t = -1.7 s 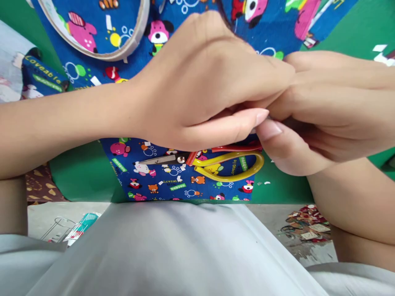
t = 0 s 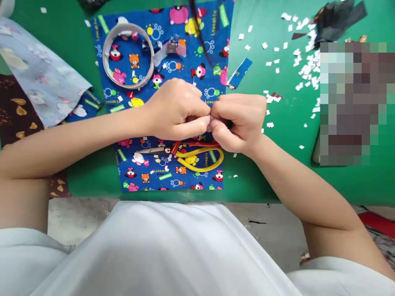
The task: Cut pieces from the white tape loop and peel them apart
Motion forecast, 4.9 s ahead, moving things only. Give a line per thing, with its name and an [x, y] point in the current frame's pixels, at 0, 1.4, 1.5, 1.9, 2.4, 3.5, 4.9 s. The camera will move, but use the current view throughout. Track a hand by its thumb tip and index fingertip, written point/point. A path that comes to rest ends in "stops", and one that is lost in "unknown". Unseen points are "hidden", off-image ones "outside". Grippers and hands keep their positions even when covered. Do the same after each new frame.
small patterned fabric strip: [210, 123] [207, 116] [209, 115] hidden hidden hidden hidden
left hand: [208, 120]/[178, 119] [206, 109]/[193, 119] [206, 108]/[191, 118] [208, 110]/[194, 121] [208, 106]/[195, 117] [208, 106]/[198, 123] [214, 103]/[199, 124]
right hand: [208, 117]/[223, 126] [210, 114]/[220, 125] [210, 115]/[218, 125] [211, 114]/[217, 126] [211, 111]/[217, 124] [208, 114]/[214, 125] [212, 113]/[218, 124]

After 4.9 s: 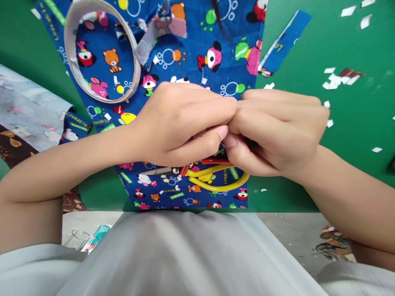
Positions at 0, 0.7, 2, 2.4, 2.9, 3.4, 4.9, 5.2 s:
left hand: [235, 117]/[212, 136] [230, 120]/[211, 134] [224, 121]/[218, 126] [221, 122]/[219, 125] [225, 121]/[218, 126] [226, 116]/[223, 123] [216, 125]/[219, 124] [221, 124]/[219, 122]
right hand: [232, 125]/[240, 141] [232, 127]/[244, 141] [228, 130]/[223, 132] [228, 130]/[222, 131] [224, 126]/[246, 135] [224, 124]/[249, 134] [231, 122]/[245, 138] [227, 124]/[242, 139]

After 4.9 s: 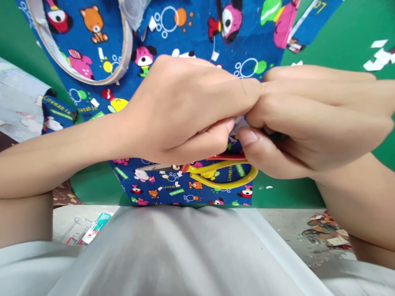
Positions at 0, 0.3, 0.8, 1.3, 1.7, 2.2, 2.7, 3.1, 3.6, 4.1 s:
small patterned fabric strip: [239, 124] [241, 124] [241, 124] [241, 124] [242, 124] [247, 123] [246, 124] [251, 127] [251, 124] [282, 85]
left hand: [225, 116]/[225, 114] [231, 114]/[225, 113] [245, 111]/[228, 113] [237, 105]/[229, 112] [247, 105]/[232, 115] [242, 106]/[234, 113] [236, 110]/[228, 115] [245, 107]/[241, 109] [243, 102]/[242, 105] [244, 106]/[239, 90]
right hand: [246, 112]/[260, 132] [240, 114]/[255, 133] [242, 115]/[261, 134] [238, 118]/[267, 131] [235, 112]/[265, 126] [233, 118]/[258, 127] [244, 119]/[262, 135] [287, 125]/[272, 130] [217, 167]/[224, 146] unknown

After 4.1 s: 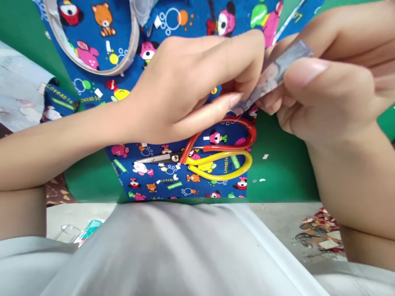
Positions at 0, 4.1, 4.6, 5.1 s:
small patterned fabric strip: [275, 76] [271, 57] [221, 77] [228, 69]
right hand: [286, 46]/[263, 93] [285, 38]/[274, 83] [238, 54]/[257, 71] [211, 155]/[212, 152]

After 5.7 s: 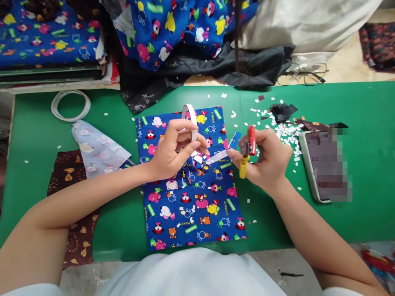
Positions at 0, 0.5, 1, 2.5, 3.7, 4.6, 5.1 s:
white tape roll: [189, 125] [196, 124] [197, 123] [196, 125] [197, 126] [197, 126] [192, 124]
scissors with red and yellow handles: [248, 150] [232, 152] [229, 153] [227, 153] [227, 155] [227, 153] [223, 151]
left hand: [198, 146]/[198, 132] [196, 151]/[199, 142] [193, 153]/[200, 145] [194, 150]/[199, 149] [194, 155]/[202, 151] [196, 152]/[199, 148] [192, 148]/[192, 141]
right hand: [231, 147]/[244, 147] [223, 158]/[240, 145] [220, 160]/[240, 146] [220, 161]/[243, 148] [226, 153]/[242, 153] [237, 146]/[250, 158] [229, 149]/[240, 154]

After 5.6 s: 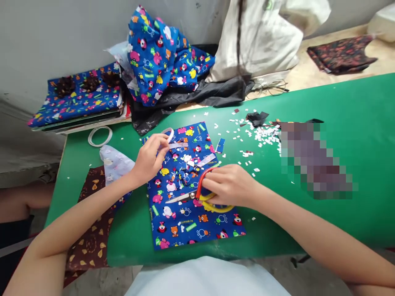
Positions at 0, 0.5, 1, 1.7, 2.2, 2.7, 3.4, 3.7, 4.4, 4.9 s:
small patterned fabric strip: [207, 160] [206, 162] [196, 145] [182, 120] [179, 122] [179, 120] [179, 123] [179, 124] [182, 130] [184, 131]
left hand: [168, 147]/[168, 149] [195, 144]/[193, 147] [199, 134]/[195, 136] [185, 117]/[181, 125] [183, 117]/[180, 122] [180, 117]/[176, 120] [183, 118]/[174, 123] [183, 118]/[173, 124] [184, 117]/[180, 125] [186, 119]/[180, 131]
right hand: [203, 187]/[211, 184] [204, 168]/[202, 162] [204, 163]/[205, 165] [178, 116]/[187, 122] [178, 118]/[185, 124] [176, 118]/[183, 124] [177, 121]/[181, 125] [178, 122]/[179, 125] [179, 126]/[182, 128] [182, 120]/[188, 127]

